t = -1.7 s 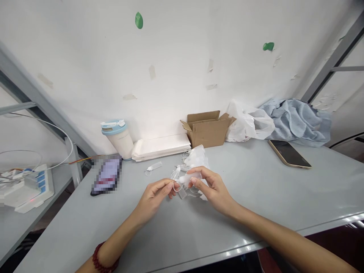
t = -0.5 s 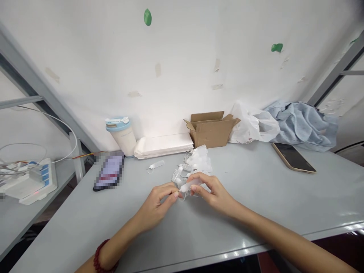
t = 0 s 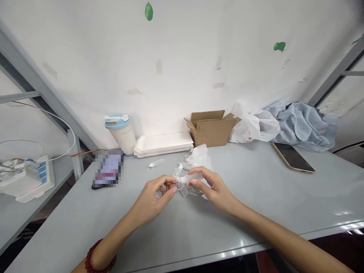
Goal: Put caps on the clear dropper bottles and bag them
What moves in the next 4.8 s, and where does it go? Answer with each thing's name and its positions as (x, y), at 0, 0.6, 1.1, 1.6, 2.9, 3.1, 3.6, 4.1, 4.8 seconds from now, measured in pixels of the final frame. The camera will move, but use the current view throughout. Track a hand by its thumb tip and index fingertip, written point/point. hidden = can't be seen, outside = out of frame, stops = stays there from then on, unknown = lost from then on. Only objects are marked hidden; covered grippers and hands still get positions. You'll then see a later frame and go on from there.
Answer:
clear dropper bottle with white cap: (190, 178) (189, 186) (190, 185) (189, 181) (155, 161) (152, 159) stops
left hand: (176, 187)/(178, 185) (177, 188)/(176, 195) (177, 187)/(177, 193) (176, 186)/(175, 195) (154, 168)/(151, 174) (153, 170)/(153, 166) (164, 173)/(167, 169) (174, 183)/(177, 185) (176, 185)/(178, 183)
right hand: (192, 180)/(187, 176) (190, 188)/(185, 184) (190, 187)/(185, 183) (189, 185)/(185, 178) (185, 192)/(180, 188) (186, 190)/(182, 187) (185, 192)/(184, 189) (189, 187)/(190, 189) (191, 183)/(193, 186)

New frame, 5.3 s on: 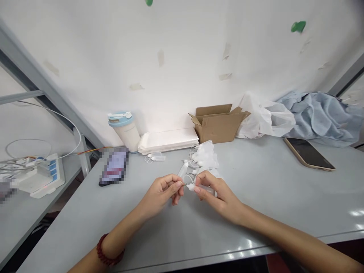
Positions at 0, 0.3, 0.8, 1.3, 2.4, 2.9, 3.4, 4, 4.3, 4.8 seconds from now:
clear dropper bottle with white cap: (199, 188) (198, 189) (198, 188) (199, 189) (198, 194) (197, 192) (198, 191) (177, 181) (160, 164) (160, 164)
left hand: (185, 183)/(183, 190) (184, 182)/(183, 190) (183, 181)/(182, 189) (183, 181)/(182, 189) (184, 189)/(183, 196) (186, 191)/(185, 191) (182, 188)/(184, 191) (165, 178)/(164, 183) (152, 166)/(149, 170) (151, 166)/(148, 171)
right hand: (196, 189)/(198, 192) (196, 190)/(197, 192) (194, 188)/(197, 190) (194, 188)/(196, 190) (192, 193)/(195, 194) (192, 192)/(193, 193) (192, 191)/(194, 192) (193, 191)/(189, 177) (190, 194)/(186, 188) (177, 177)/(181, 174)

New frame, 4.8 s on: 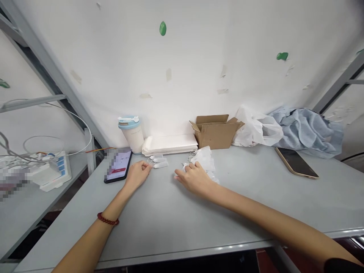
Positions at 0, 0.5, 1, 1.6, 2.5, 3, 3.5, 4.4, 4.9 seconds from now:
left hand: (153, 166)/(150, 171) (162, 170)/(162, 170) (157, 172)/(157, 172) (160, 170)/(162, 169) (173, 177)/(173, 172) (173, 177)/(174, 178) (174, 177)/(175, 180) (174, 179)/(175, 182) (176, 183)/(177, 188)
right hand: (176, 177)/(179, 175) (177, 176)/(181, 177) (197, 170)/(192, 169) (191, 180)/(186, 180) (190, 181)/(185, 184) (194, 173)/(189, 177) (194, 174)/(190, 177) (193, 175)/(189, 179) (191, 177)/(186, 181)

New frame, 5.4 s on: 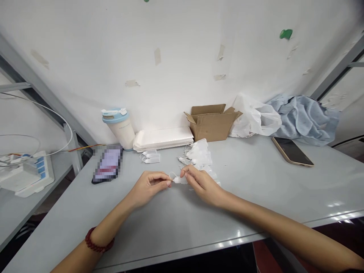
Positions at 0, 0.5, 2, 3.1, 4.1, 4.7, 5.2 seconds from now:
clear dropper bottle with white cap: (181, 180) (182, 181) (156, 163) stops
clear dropper bottle with white cap: (186, 162) (186, 162) (186, 162) (181, 156) (184, 162) (182, 166) (182, 168)
left hand: (173, 182)/(173, 188) (172, 182)/(172, 188) (146, 165)/(146, 170) (149, 168)/(148, 169) (171, 174)/(172, 176) (168, 170)/(167, 178) (168, 171)/(167, 178)
right hand: (187, 174)/(182, 179) (187, 175)/(181, 179) (183, 176)/(182, 165) (184, 172)/(180, 163) (189, 165)/(185, 159) (187, 169)/(184, 162) (186, 170)/(183, 163)

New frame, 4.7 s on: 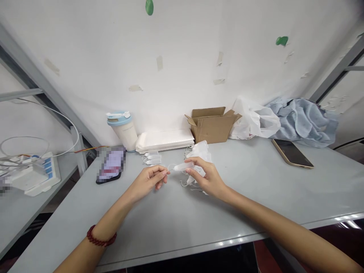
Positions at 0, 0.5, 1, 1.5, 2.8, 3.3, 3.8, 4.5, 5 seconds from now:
clear dropper bottle with white cap: (183, 167) (183, 168) (182, 170) (182, 173) (180, 174) (180, 173) (155, 153) stops
left hand: (169, 170)/(168, 178) (169, 172)/(169, 179) (170, 172)/(168, 181) (171, 175)/(169, 183) (170, 173)/(169, 183) (167, 168)/(169, 177) (146, 156)/(146, 160) (144, 157)/(143, 154) (163, 167)/(164, 167)
right hand: (188, 169)/(185, 163) (187, 170)/(184, 164) (186, 172)/(181, 167) (186, 174)/(182, 170) (185, 177)/(179, 172) (184, 176)/(179, 170) (185, 175)/(182, 170) (188, 172)/(187, 170) (188, 172)/(189, 172)

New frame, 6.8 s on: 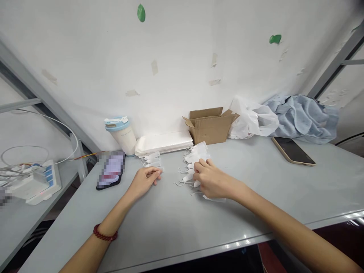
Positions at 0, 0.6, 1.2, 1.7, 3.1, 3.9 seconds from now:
left hand: (162, 171)/(163, 174) (164, 172)/(165, 175) (175, 182)/(174, 190) (175, 180)/(172, 190) (175, 181)/(173, 190) (176, 185)/(173, 195)
right hand: (205, 183)/(201, 184) (197, 176)/(191, 174) (191, 178)/(184, 175) (188, 180)/(181, 178) (188, 179)/(181, 178) (190, 186)/(180, 187)

